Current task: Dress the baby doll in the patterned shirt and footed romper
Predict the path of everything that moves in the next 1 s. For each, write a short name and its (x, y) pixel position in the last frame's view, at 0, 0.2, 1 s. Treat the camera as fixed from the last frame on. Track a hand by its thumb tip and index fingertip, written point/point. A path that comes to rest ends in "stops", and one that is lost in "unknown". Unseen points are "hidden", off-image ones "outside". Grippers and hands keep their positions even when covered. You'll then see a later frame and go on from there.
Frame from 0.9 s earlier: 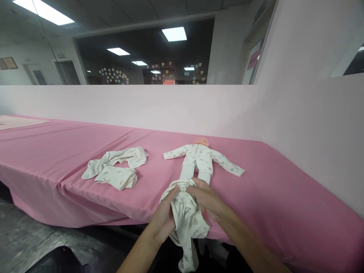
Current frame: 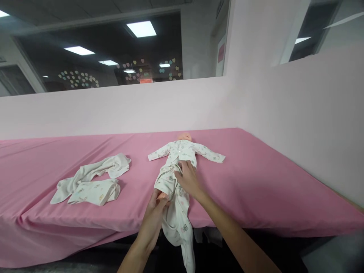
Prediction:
white patterned baby pants: (176, 203) (176, 205) (185, 204)
left hand: (171, 194)/(168, 186) (167, 194)/(164, 193) (170, 191)/(166, 179)
right hand: (178, 171)/(178, 163) (190, 196)/(193, 195) (192, 196)/(194, 196)

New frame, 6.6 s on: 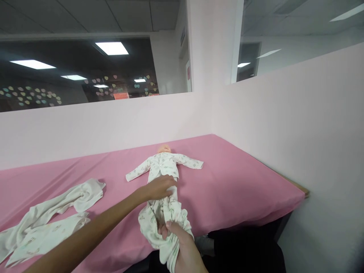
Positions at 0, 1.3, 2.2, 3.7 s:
white patterned baby pants: (164, 224) (169, 217) (168, 212) (161, 204)
left hand: (171, 189)/(178, 188) (173, 198)/(182, 189) (170, 203)/(173, 208) (146, 176)/(145, 182)

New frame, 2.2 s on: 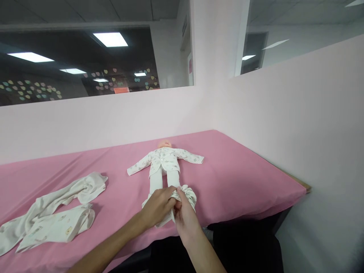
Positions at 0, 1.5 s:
white patterned baby pants: (169, 205) (163, 198)
left hand: (172, 197)/(174, 201) (147, 170)/(147, 176)
right hand: (178, 187)/(176, 188) (174, 193)/(173, 190)

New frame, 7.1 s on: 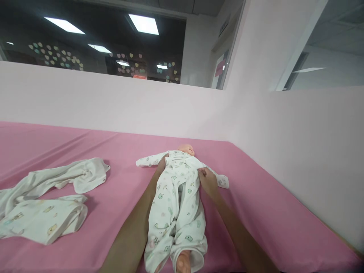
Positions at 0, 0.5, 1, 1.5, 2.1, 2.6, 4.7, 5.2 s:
right hand: (201, 171)/(198, 172) (163, 168)/(165, 170) (199, 168)/(199, 164) (208, 180)/(208, 181) (199, 186)/(200, 191) (206, 192)/(208, 198) (193, 163)/(194, 163) (193, 167)/(192, 165)

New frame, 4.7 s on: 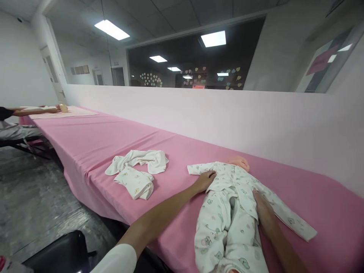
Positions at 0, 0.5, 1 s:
left hand: (217, 173)/(219, 172) (216, 173)/(216, 183) (217, 173)/(219, 181)

